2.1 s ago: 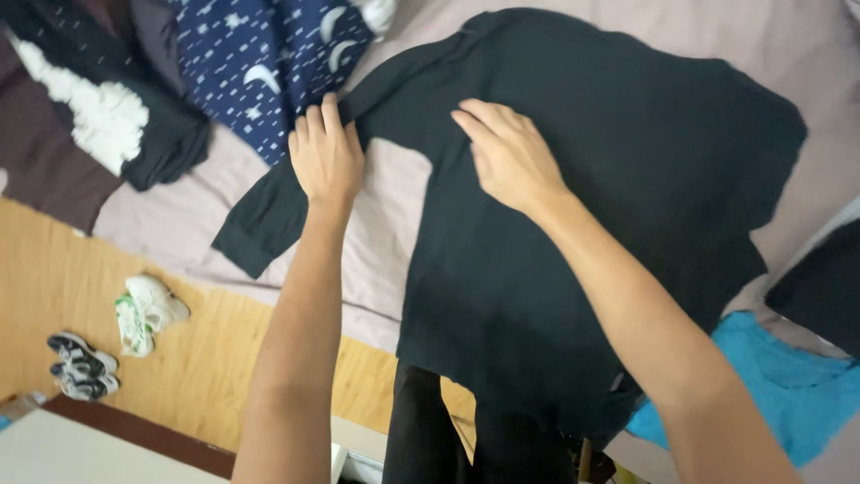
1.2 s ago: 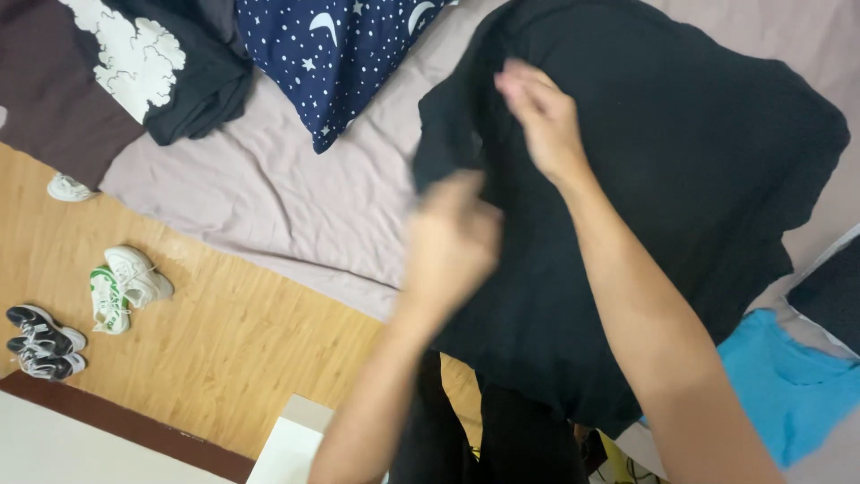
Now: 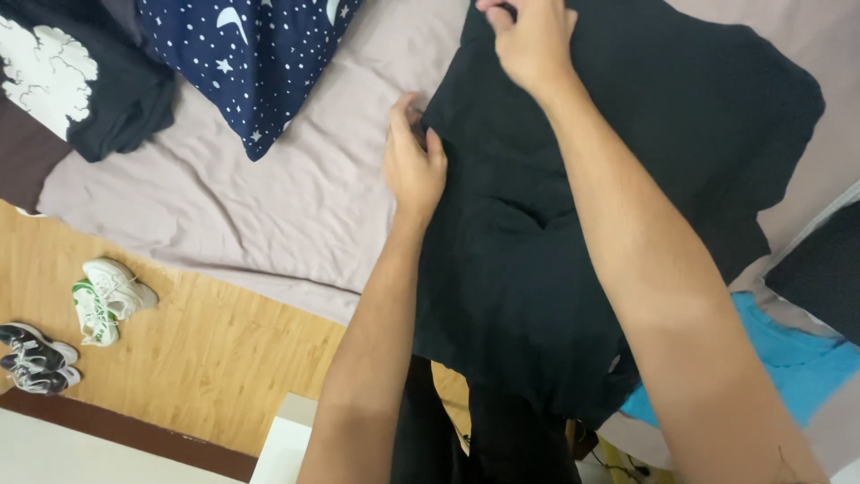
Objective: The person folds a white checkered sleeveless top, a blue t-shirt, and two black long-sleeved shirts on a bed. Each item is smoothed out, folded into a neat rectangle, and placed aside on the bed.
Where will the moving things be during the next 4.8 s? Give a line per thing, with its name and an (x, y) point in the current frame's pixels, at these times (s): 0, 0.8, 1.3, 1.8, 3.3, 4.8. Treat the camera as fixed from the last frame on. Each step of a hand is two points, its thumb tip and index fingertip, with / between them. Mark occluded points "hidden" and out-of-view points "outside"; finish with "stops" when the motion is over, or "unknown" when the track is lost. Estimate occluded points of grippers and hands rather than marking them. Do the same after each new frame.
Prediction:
black long-sleeved shirt: (598, 175) (580, 168) (581, 161) (578, 165) (597, 137) (599, 148)
left hand: (428, 131)/(406, 92) (525, 263)/(523, 226) (556, 214)/(562, 192) (531, 172)/(544, 146) (454, 244)/(447, 240) (459, 75)/(452, 79)
right hand: (492, 12)/outside (588, 165)/(604, 160) (598, 168)/(612, 153) (615, 210)/(625, 207) (456, 318)/(458, 299) (532, 148)/(539, 128)

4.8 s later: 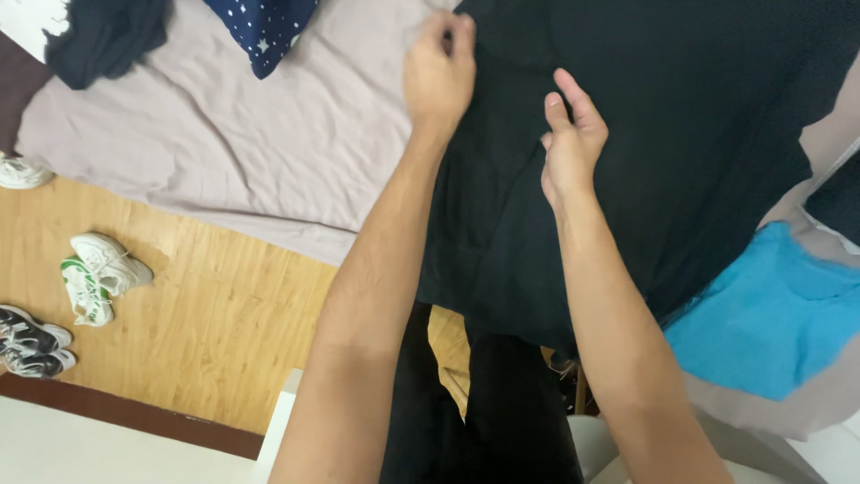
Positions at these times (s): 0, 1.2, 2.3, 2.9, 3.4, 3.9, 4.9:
black long-sleeved shirt: (625, 94) (638, 98) (707, 39) (661, 33) (671, 37) (714, 28) (618, 35)
left hand: (463, 18)/(455, 24) (549, 208)/(550, 187) (766, 178)/(762, 174) (702, 209)/(703, 204) (810, 100)/(833, 51) outside/(755, 44) outside
right hand: (548, 99)/(555, 76) (667, 203)/(678, 185) outside (683, 246)/(691, 253) outside (780, 192)/(783, 168) (757, 67)/(769, 69)

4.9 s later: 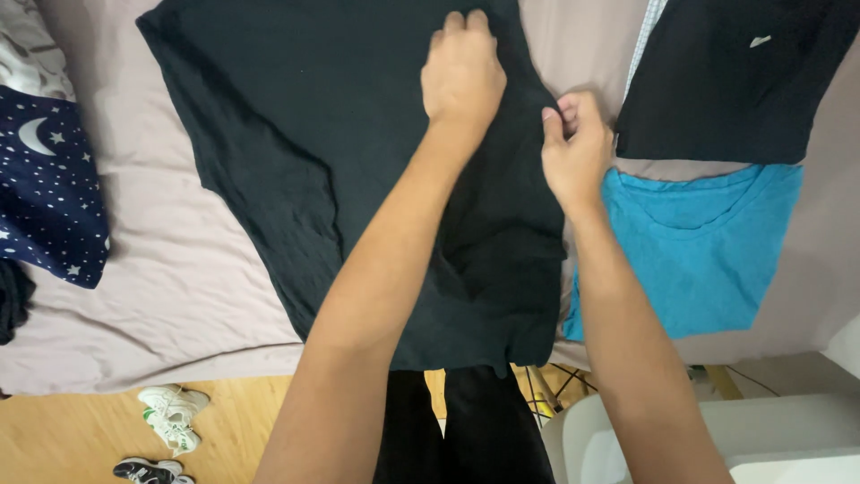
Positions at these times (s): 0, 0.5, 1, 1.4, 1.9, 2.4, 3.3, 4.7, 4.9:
black long-sleeved shirt: (383, 148) (394, 145) (417, 163) (427, 159) (408, 166) (417, 180) (445, 174) (458, 168) (449, 171)
left hand: (492, 39)/(478, 27) (464, 159)/(429, 130) (435, 263)/(430, 249) (399, 253)/(390, 244) (371, 250)/(363, 244) (482, 297)/(486, 260) (569, 371)/(567, 349) (548, 347)/(545, 336) (569, 379)/(547, 350)
right hand: (549, 110)/(560, 110) (528, 189)/(532, 180) (483, 363)/(479, 347) (478, 286)/(479, 273) (525, 186)/(535, 163) (456, 223)/(463, 168) (576, 279)/(579, 251) (588, 358)/(596, 338) (584, 371)/(596, 352)

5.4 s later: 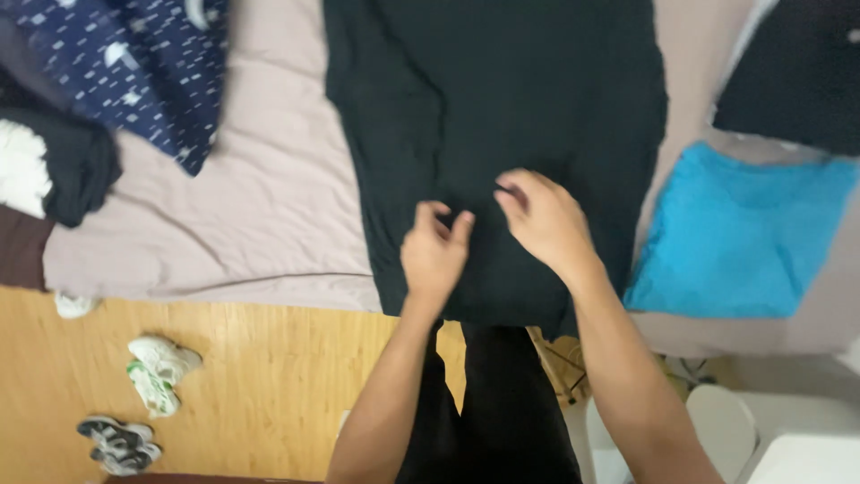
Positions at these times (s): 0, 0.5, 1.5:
black long-sleeved shirt: (497, 94) (487, 77) (546, 69)
left hand: (471, 215)/(447, 214) (383, 202)/(346, 185) (523, 263)/(517, 193)
right hand: (500, 195)/(501, 181) (321, 45)/(317, 7) (517, 18)/outside

